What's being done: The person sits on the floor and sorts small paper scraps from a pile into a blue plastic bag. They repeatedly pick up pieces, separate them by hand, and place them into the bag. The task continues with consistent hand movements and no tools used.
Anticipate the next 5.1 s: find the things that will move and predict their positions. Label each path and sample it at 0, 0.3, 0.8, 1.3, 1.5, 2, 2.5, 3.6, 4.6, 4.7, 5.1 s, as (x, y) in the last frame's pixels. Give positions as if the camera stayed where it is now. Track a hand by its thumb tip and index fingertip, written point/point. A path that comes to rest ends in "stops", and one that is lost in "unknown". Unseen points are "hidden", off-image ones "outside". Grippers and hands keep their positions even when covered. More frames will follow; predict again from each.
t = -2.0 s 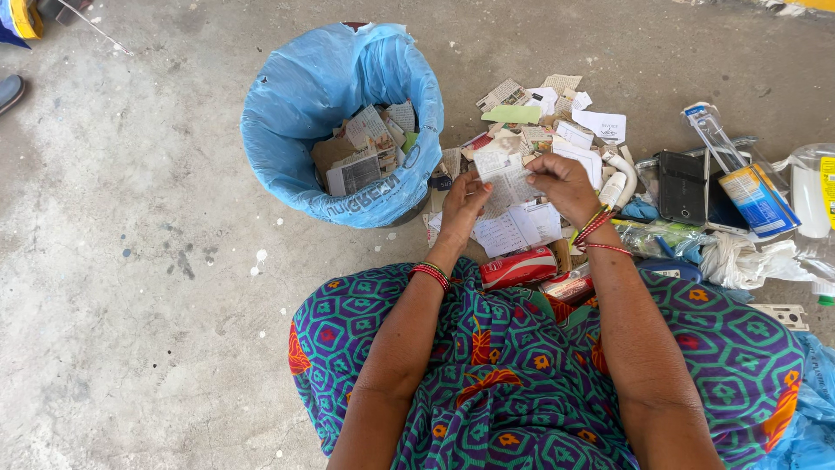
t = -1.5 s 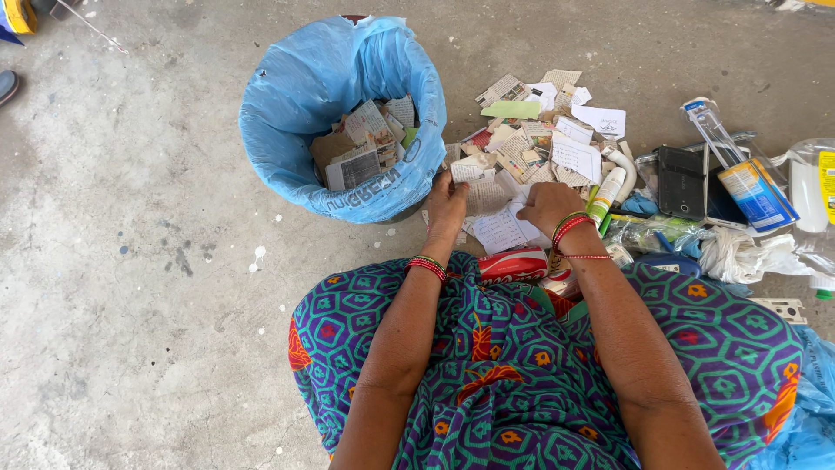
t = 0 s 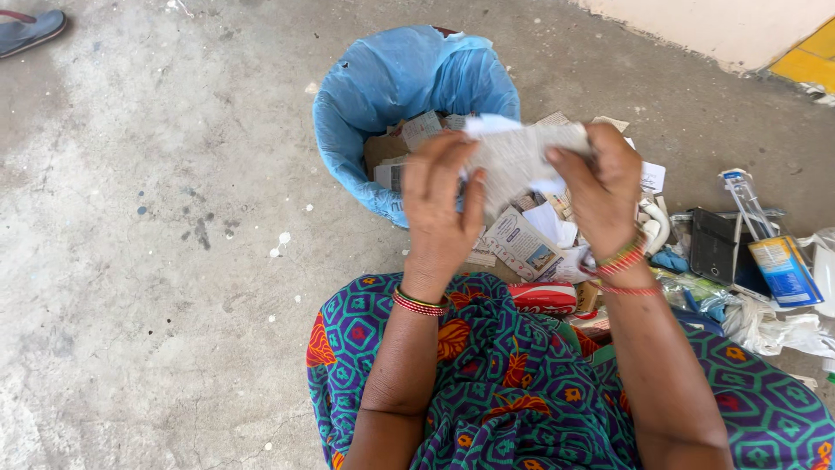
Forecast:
bunch of newspaper and white paper scraps: (519, 157) (427, 139) (423, 152) (425, 161) (425, 161) (425, 161) (425, 161) hidden hidden hidden hidden
printed newspaper piece with blue picture: (522, 244) (522, 244) (522, 244) (522, 244) (554, 267) (554, 262) (571, 248) (414, 136) (429, 164) stops
left hand: (479, 174)/(474, 147) (426, 154)/(414, 129) (432, 162)/(425, 140) (536, 231)/(534, 204) (522, 236)/(514, 201) (515, 233)/(516, 220) (529, 225)/(526, 216) (415, 156)/(400, 126) (512, 253)/(511, 233) (515, 256)/(510, 233) (501, 261)/(488, 224)
right hand: (550, 153)/(558, 147) (439, 123)/(442, 107) (459, 129)/(461, 97) (566, 250)/(567, 233) (561, 254)/(564, 237) (564, 256)/(566, 250) (586, 246)/(590, 232) (437, 109)/(438, 79) (602, 265)/(611, 257) (600, 271)/(616, 263) (601, 281)/(613, 272)

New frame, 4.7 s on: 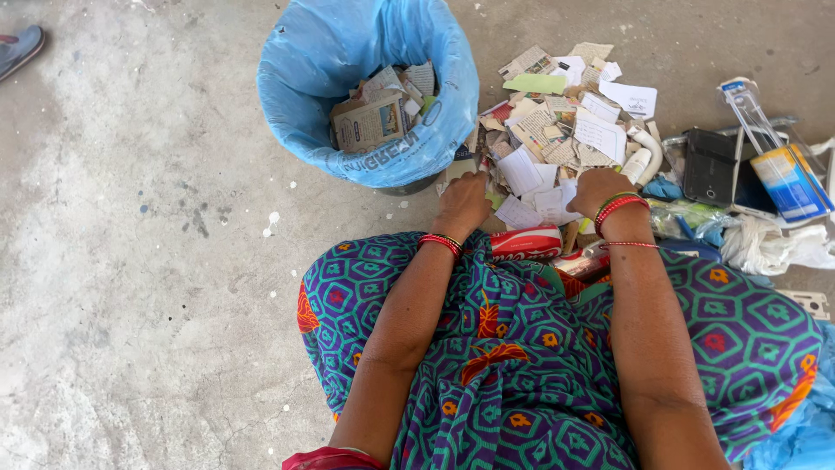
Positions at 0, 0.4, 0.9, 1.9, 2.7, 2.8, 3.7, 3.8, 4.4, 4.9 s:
small folded wad of paper scraps: hidden hidden hidden (517, 181) (493, 152) (492, 152) hidden hidden hidden hidden
left hand: (484, 205)/(477, 182) (473, 212)/(456, 176) (472, 215)/(462, 178) (507, 195)/(512, 164) (507, 167)/(488, 152) (507, 167)/(490, 154) (410, 77)/(352, 23) (410, 69)/(361, 21) (546, 75)/(521, 47) (547, 99)/(540, 71)
right hand: (571, 210)/(588, 199) (577, 221)/(590, 209) (563, 187)/(572, 177) (521, 178)/(521, 161) (511, 213)/(510, 208) (511, 213)/(510, 209) (551, 171)/(554, 165) (563, 157)/(567, 150) (617, 75)/(653, 50) (545, 95)/(571, 63)

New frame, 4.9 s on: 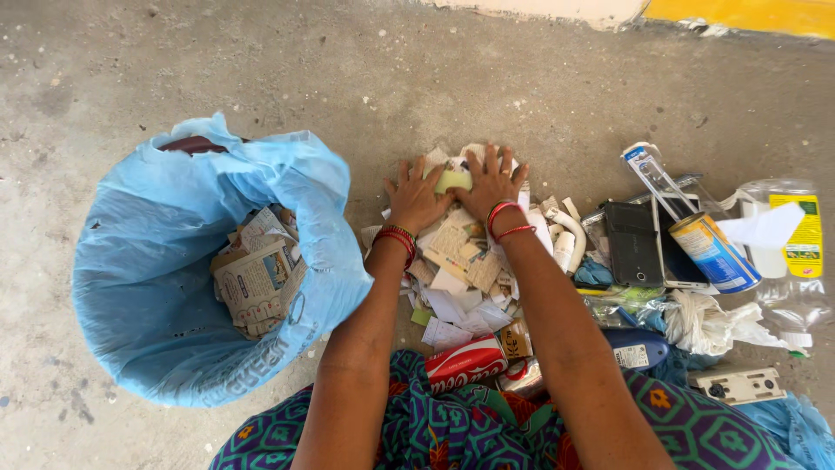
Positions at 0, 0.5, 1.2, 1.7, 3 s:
heap of mixed paper scraps: (457, 242) (450, 294) (477, 304) (465, 302) (457, 305)
black phone cover: (633, 244) (633, 244) (655, 230) (630, 216) (487, 271)
blue and gold can: (714, 253) (714, 253) (714, 253) (714, 253) (593, 254)
left hand: (453, 197)/(440, 167) (430, 261)/(417, 214) (473, 309)/(451, 253) (467, 328)/(499, 306) (463, 318)/(477, 288)
right hand: (451, 191)/(470, 153) (424, 256)/(441, 211) (582, 236)/(614, 213) (601, 227)/(630, 209) (570, 234)/(592, 210)

